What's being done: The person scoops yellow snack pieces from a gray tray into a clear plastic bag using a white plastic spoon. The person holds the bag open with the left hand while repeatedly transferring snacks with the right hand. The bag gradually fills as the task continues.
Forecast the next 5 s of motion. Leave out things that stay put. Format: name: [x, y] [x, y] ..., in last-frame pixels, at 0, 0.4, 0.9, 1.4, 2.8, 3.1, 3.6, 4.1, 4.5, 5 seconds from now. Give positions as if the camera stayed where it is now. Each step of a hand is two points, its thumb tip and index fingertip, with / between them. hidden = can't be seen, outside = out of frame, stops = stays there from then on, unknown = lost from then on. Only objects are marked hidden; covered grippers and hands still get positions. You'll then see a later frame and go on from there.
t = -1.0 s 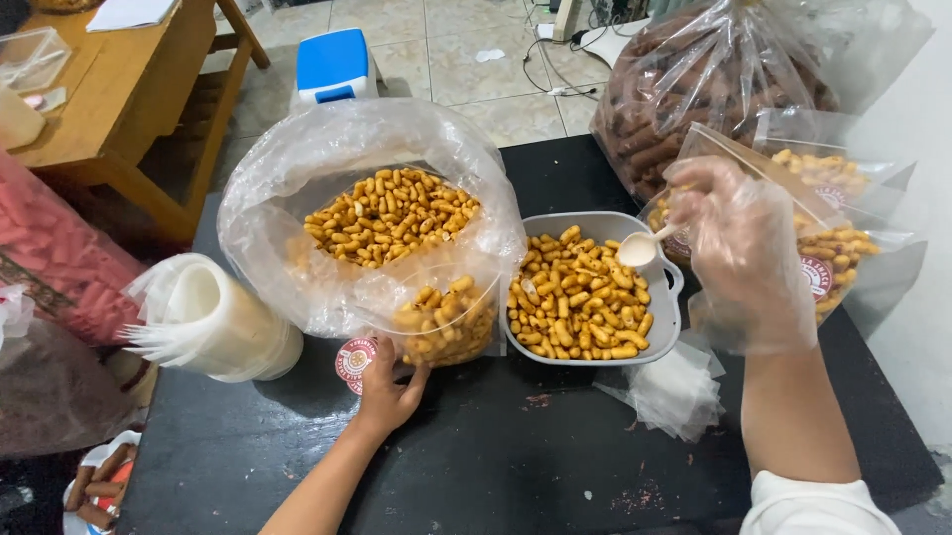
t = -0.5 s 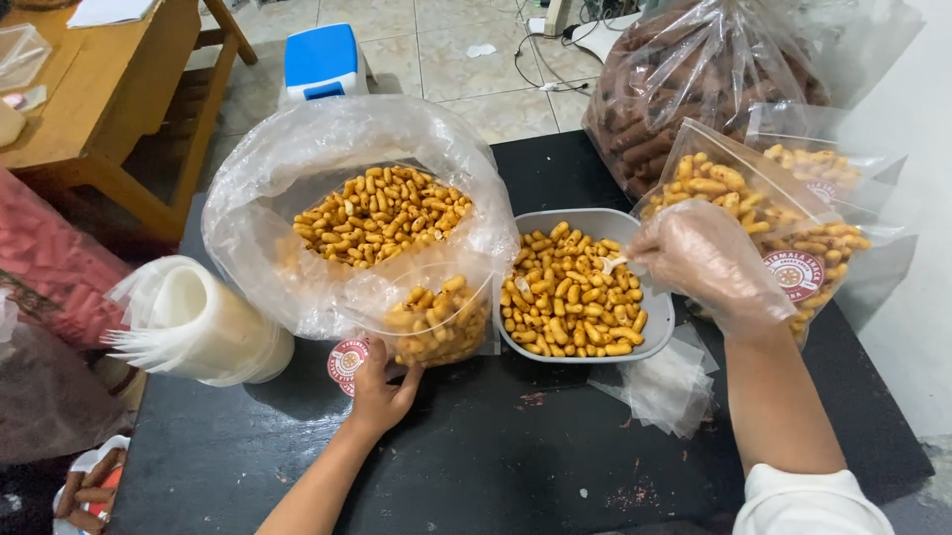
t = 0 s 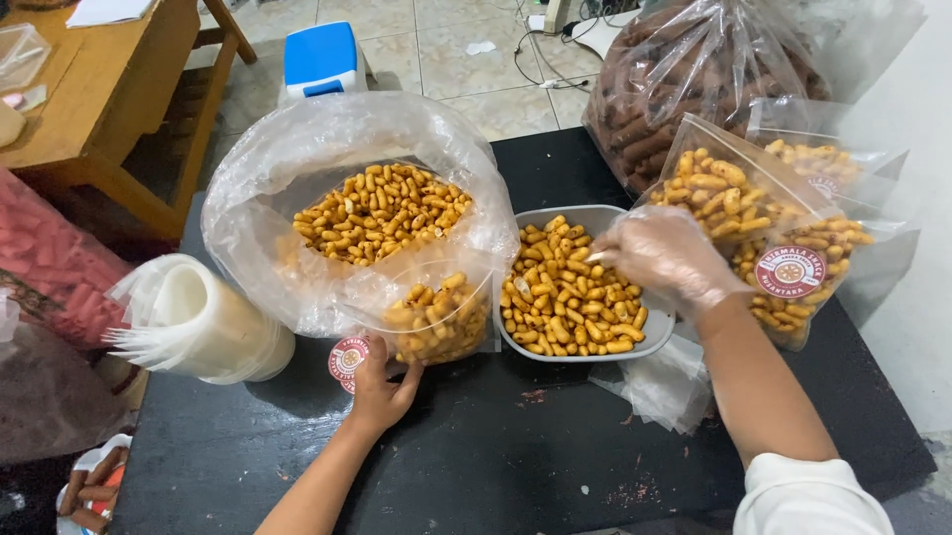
white plastic spoon: [597, 257] [591, 255] [610, 228] [449, 255] [600, 259] [598, 264] [583, 260] [531, 198] [466, 207] [621, 233]
right hand: [603, 254]/[598, 256] [634, 245]/[619, 242] [668, 233]/[648, 219] [511, 221]/[478, 234] [617, 253]/[599, 246] [618, 257]/[597, 249] [629, 246]/[612, 245] [604, 185]/[573, 191] [549, 179]/[503, 199] [659, 228]/[644, 225]

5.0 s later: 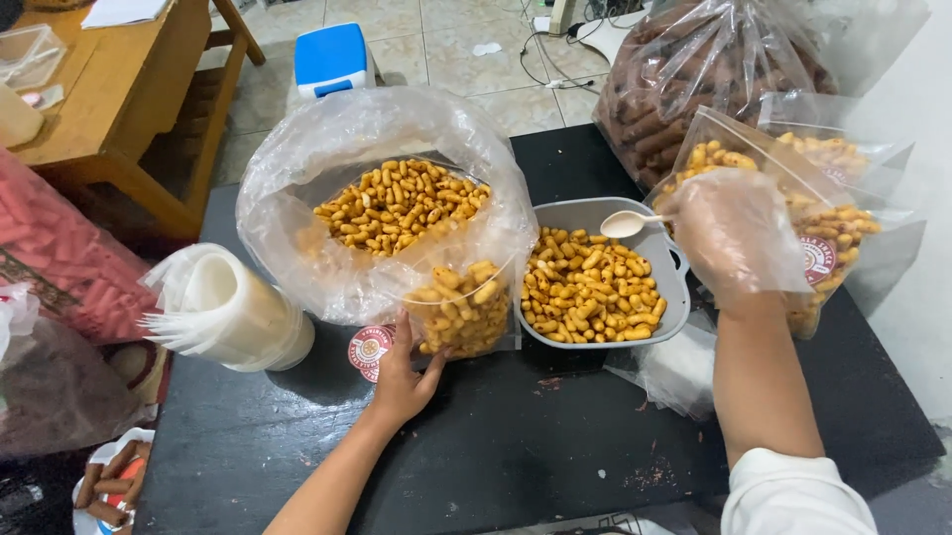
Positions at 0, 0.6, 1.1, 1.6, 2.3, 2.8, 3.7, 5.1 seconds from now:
white plastic spoon: [640, 221] [597, 246] [600, 247] [599, 238] [482, 214] [626, 213] [585, 235] [487, 209]
right hand: [678, 216]/[662, 214] [612, 244]/[594, 241] [625, 243]/[607, 236] [644, 227]/[624, 230] [541, 172]/[500, 191] [770, 213]/[693, 185] [614, 231]/[600, 228] [559, 187]/[514, 184]

